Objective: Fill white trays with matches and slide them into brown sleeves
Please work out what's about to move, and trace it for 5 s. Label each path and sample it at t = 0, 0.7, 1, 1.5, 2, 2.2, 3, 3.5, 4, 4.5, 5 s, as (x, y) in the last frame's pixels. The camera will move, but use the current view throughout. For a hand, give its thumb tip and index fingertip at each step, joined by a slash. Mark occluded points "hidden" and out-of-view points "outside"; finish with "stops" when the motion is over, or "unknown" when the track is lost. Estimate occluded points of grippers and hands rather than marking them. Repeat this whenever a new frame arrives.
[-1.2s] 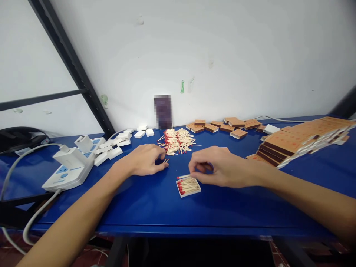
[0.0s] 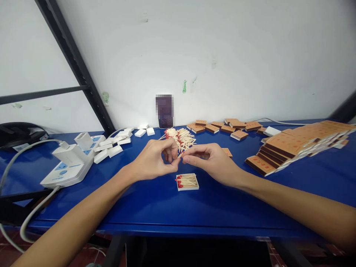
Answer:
white tray filled with matches: (187, 182) (187, 182) (187, 182) (184, 185) (180, 173) (179, 171) (181, 172) (182, 173) (181, 169) (181, 167) hidden
brown matchbox sleeve: (227, 152) (227, 152) (227, 152) (227, 152) (218, 154) (216, 154) (202, 174) (201, 170) (198, 168) (198, 166) (192, 165)
red-tipped match: (180, 157) (180, 178) hidden hidden hidden hidden hidden hidden hidden hidden hidden
left hand: (178, 161)/(174, 159) (173, 145)/(163, 144) (176, 178)/(174, 171) (183, 181)/(177, 179) (182, 183)/(171, 172) (181, 180)/(170, 169) (183, 179)/(186, 170) (184, 179)/(190, 170) (186, 180)/(186, 166) (186, 177)/(184, 166) (191, 184)/(196, 158)
right hand: (183, 157)/(181, 160) (186, 179)/(186, 183) (189, 185)/(182, 175) (190, 194)/(185, 184) (189, 170)/(188, 163) (210, 159)/(209, 151) (202, 183)/(190, 168) (201, 179)/(190, 162) (197, 175)/(190, 159) (196, 174)/(191, 159) (188, 173)/(182, 157)

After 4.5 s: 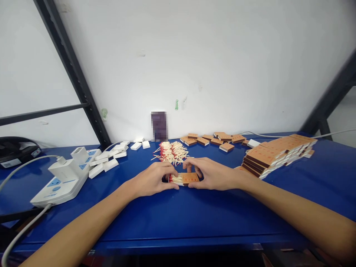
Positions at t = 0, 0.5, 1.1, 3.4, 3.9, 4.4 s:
brown matchbox sleeve: (190, 178) (185, 177) (255, 170) (255, 161) (231, 181) (231, 181)
white matchbox tray: (146, 145) (146, 145) (146, 145) (161, 167) (164, 175) (165, 176)
left hand: (181, 189)/(178, 179) (185, 196)/(189, 171) (174, 180)/(170, 179) (167, 173)/(167, 157) (170, 182)/(172, 167) (173, 184)/(175, 170)
right hand: (189, 185)/(184, 172) (182, 185)/(176, 169) (255, 176)/(254, 174) (274, 168)/(237, 156) (267, 172)/(246, 161) (261, 184)/(231, 166)

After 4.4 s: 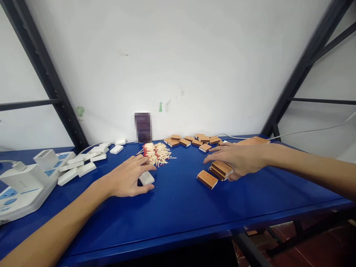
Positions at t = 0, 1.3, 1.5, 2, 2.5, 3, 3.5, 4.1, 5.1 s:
white matchbox tray: (147, 179) (147, 179) (147, 179) (151, 187) (161, 196) stops
white matchbox tray: (116, 149) (116, 149) (116, 149) (116, 149) (119, 151) (121, 153) (123, 155) (125, 169) (125, 189)
brown matchbox sleeve: (185, 142) (185, 142) (185, 142) (187, 144) (178, 151) (179, 162) (185, 157) (186, 168) (188, 168)
left hand: (154, 186)/(157, 171) (154, 187)/(156, 175) (154, 188)/(156, 175) (161, 189)/(161, 176) (122, 155)/(126, 150) (124, 156)/(128, 151) (126, 157)/(128, 153) (137, 161)/(137, 162) (153, 174)/(151, 174)

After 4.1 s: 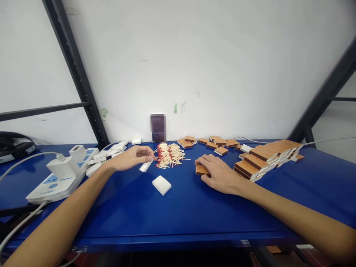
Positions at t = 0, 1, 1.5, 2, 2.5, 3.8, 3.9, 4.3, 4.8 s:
white matchbox tray: (146, 165) (143, 186) stops
left hand: (154, 158)/(154, 160) (169, 173)/(167, 172) (163, 168)/(158, 168) (164, 173)/(164, 175) (173, 179)/(171, 181) (163, 173)/(162, 175) (168, 174)/(167, 177) (174, 171)/(171, 182) (172, 181)/(171, 180)
right hand: (205, 173)/(197, 167) (175, 161)/(174, 159) (172, 180)/(172, 182) (185, 169)/(182, 167) (182, 169)/(184, 173) (177, 169)/(175, 170) (177, 168)/(176, 170) (180, 158)/(175, 155) (180, 170)/(180, 172)

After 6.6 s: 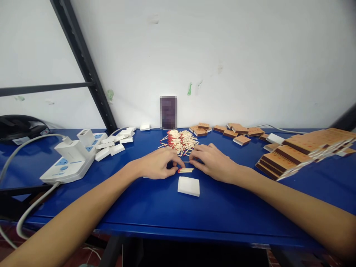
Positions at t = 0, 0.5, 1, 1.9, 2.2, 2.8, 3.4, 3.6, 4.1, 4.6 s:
small bunch of matches: (186, 171) (186, 171) (186, 171) (186, 171) (186, 171) (188, 167) (187, 167) (187, 167) (187, 167) (192, 181)
left hand: (176, 169)/(185, 171) (171, 155)/(176, 155) (171, 155)/(171, 157) (174, 158)/(173, 160) (181, 158)/(180, 161) (190, 171)/(184, 172) (187, 169)/(184, 171) (186, 168)/(183, 170) (185, 168)/(181, 170) (190, 183)/(186, 184)
right hand: (191, 160)/(192, 164) (193, 154)/(195, 157) (191, 159)/(192, 163) (188, 157)/(191, 160) (190, 160)/(192, 164) (188, 171)/(190, 168) (187, 169)/(192, 170) (187, 168)/(192, 171) (188, 168)/(193, 171) (197, 185)/(207, 186)

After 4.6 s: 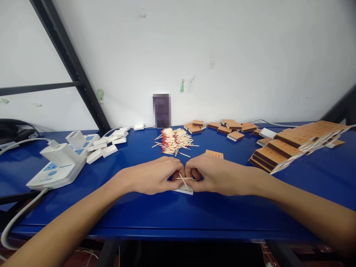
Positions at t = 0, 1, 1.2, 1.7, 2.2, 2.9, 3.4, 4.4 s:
white matchbox tray: (185, 188) (182, 184) (178, 184) (178, 184) (175, 184) stops
small bunch of matches: (184, 180) (181, 184) (178, 183) (175, 184) stops
red-tipped match: hidden hidden hidden hidden (179, 155) (186, 179) (179, 175) hidden
left hand: (182, 183)/(179, 183) (184, 168)/(184, 171) (181, 164)/(179, 168) (174, 149)/(176, 150) (183, 159)/(174, 154) (162, 164)/(161, 164) (168, 156)/(166, 153) (170, 161)/(167, 162)
right hand: (190, 184)/(200, 185) (188, 186)/(189, 188) (184, 181)/(186, 184) (185, 185)/(188, 180) (181, 157)/(180, 158) (184, 170)/(180, 174) (175, 168)/(173, 173) (176, 193)/(164, 178)

